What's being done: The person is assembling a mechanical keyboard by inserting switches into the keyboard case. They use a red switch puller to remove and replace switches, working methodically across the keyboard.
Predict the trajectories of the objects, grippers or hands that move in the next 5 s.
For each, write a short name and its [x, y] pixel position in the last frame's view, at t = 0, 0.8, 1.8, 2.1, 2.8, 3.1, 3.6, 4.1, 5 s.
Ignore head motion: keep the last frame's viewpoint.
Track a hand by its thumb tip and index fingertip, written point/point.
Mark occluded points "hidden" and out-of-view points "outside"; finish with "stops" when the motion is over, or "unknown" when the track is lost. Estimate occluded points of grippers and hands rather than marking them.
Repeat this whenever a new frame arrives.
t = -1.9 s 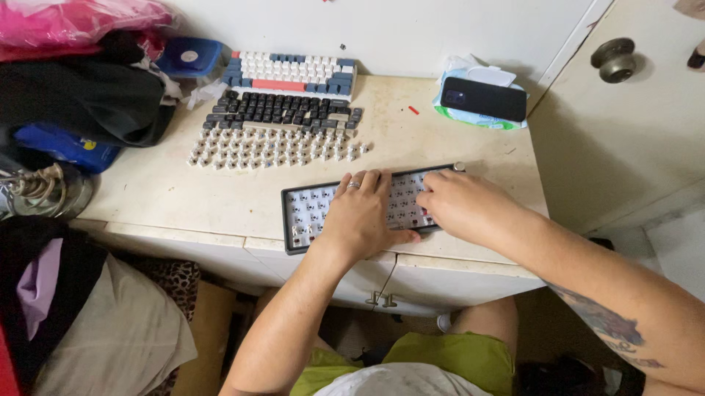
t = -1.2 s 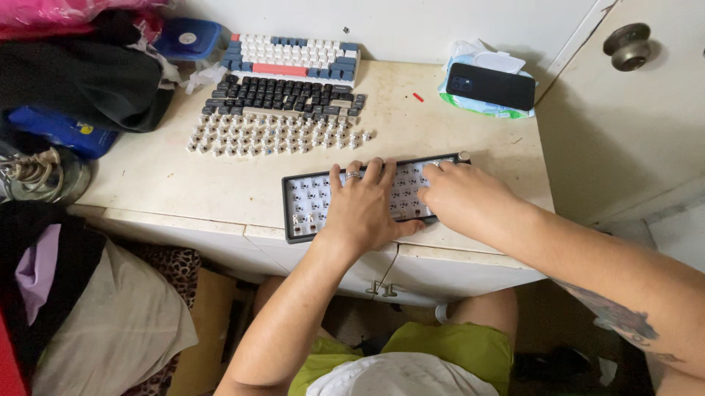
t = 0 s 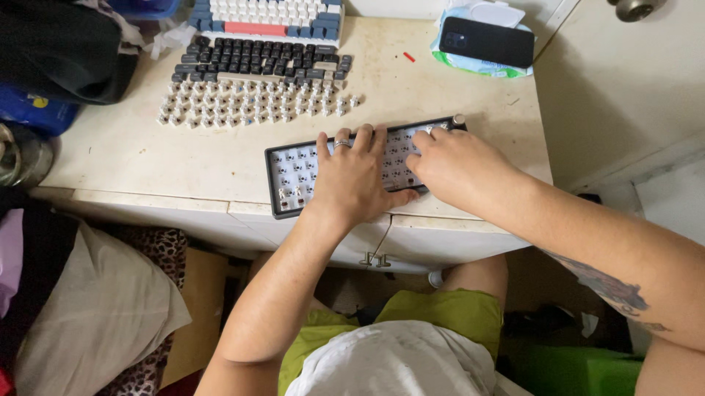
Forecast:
black keyboard case with white plate: [365, 166] [370, 167] [369, 170] [361, 190] [361, 190] [361, 190] [361, 190] [361, 190] [381, 164]
left hand: [414, 201]/[377, 125] [409, 208]/[374, 127] [391, 207]/[369, 141] [380, 239]/[370, 180] [274, 321]/[273, 314] [264, 305]/[264, 295] [311, 319]/[284, 292] [362, 310]/[361, 286] [424, 197]/[391, 133]
right hand: [433, 174]/[430, 167] [437, 175]/[427, 168] [425, 175]/[422, 173] [424, 179]/[418, 175] [276, 301]/[278, 292] [279, 301]/[279, 295] [293, 305]/[293, 295] [384, 253]/[377, 235] [448, 161]/[447, 158]

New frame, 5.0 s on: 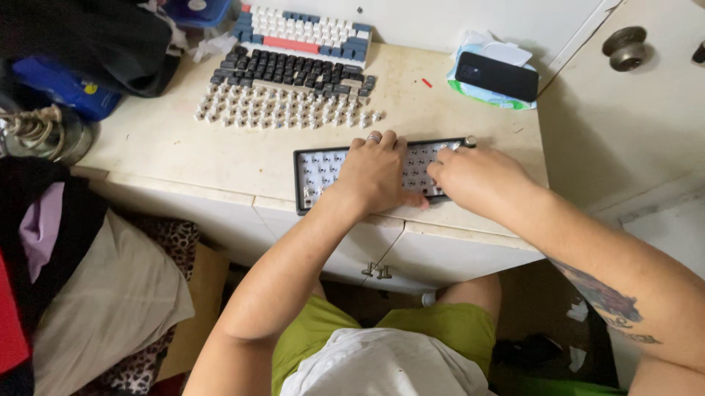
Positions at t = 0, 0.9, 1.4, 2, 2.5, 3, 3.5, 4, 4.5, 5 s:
red switch puller: hidden hidden hidden hidden hidden hidden hidden hidden [379, 133] [331, 115]
white keyboard switch: hidden hidden hidden hidden hidden hidden hidden hidden [361, 131] [306, 112]
left hand: [423, 211]/[395, 148] [424, 209]/[396, 146] [425, 211]/[404, 137] [425, 211]/[405, 138] [424, 210]/[404, 137] [423, 210]/[403, 138] [423, 209]/[403, 137] [424, 207]/[403, 135] [360, 142]/[353, 127] [303, 119]/[300, 111]
right hand: [449, 178]/[448, 176] [444, 184]/[444, 180] [439, 183]/[440, 181] [441, 185]/[443, 183] [440, 183]/[442, 181] [438, 184]/[436, 180] [443, 181]/[437, 181] [448, 168]/[444, 164] [372, 137]/[370, 128] [320, 123]/[320, 114]

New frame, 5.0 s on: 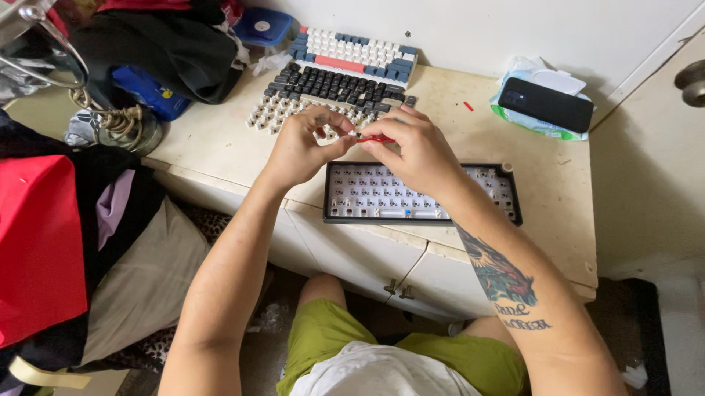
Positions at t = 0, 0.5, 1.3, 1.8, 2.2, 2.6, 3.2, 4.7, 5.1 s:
black keyboard case with white plate: [421, 194] [421, 194] [421, 194] [421, 194] [423, 192] [423, 196] [407, 193] stops
red switch puller: [376, 139] [391, 140] [384, 153] [388, 153] [462, 124] [484, 195] [485, 202] [479, 197] [495, 186]
left hand: [350, 141]/[349, 133] [359, 146]/[356, 141] [346, 143]/[347, 139] [351, 148]/[355, 140] [435, 218]/[421, 164] [454, 241]/[441, 164] [464, 237]/[441, 161] [472, 203]/[465, 196] [473, 207]/[462, 189]
right hand: [365, 146]/[366, 137] [383, 143]/[384, 140] [375, 157]/[378, 152] [379, 157]/[382, 152] [452, 127]/[456, 124] [487, 199]/[488, 194] [488, 213]/[485, 208] [481, 204]/[485, 189] [486, 206]/[489, 203]

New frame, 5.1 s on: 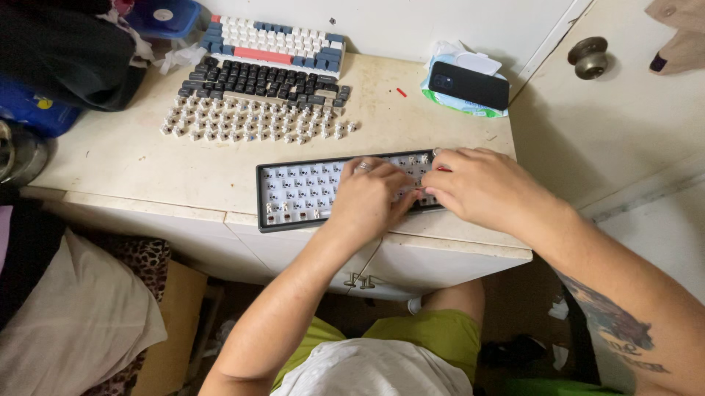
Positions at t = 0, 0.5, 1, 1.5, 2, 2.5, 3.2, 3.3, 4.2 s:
red switch puller: [438, 173] [430, 178] [422, 183] [423, 196] [425, 198] [426, 197] hidden hidden hidden
left hand: [419, 196]/[407, 179] [407, 226]/[372, 150] [408, 229]/[375, 153] [408, 230]/[375, 153] [408, 230]/[374, 152] [408, 231]/[374, 153] [408, 229]/[381, 157] stops

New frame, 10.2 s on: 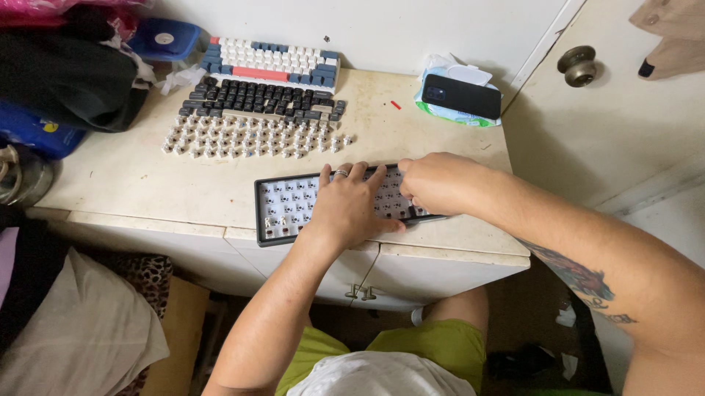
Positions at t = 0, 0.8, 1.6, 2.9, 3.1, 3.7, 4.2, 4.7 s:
red switch puller: hidden [423, 177] [365, 150] [403, 117] [399, 122] [385, 136] [427, 170] hidden
white keyboard switch: hidden [411, 176] [339, 148] hidden hidden hidden hidden hidden
left hand: [400, 234]/[380, 166] [402, 232]/[382, 162] [333, 152]/[331, 146] [302, 161]/[299, 142] [302, 159]/[298, 140] [311, 159]/[308, 147] [425, 229]/[397, 159] [432, 223]/[399, 159]
right hand: [417, 205]/[418, 201] [426, 183]/[422, 176] [347, 158]/[343, 143] [385, 118]/[388, 109] [382, 122]/[383, 115] [370, 139]/[373, 136] [422, 176]/[421, 172] [437, 200]/[434, 192]

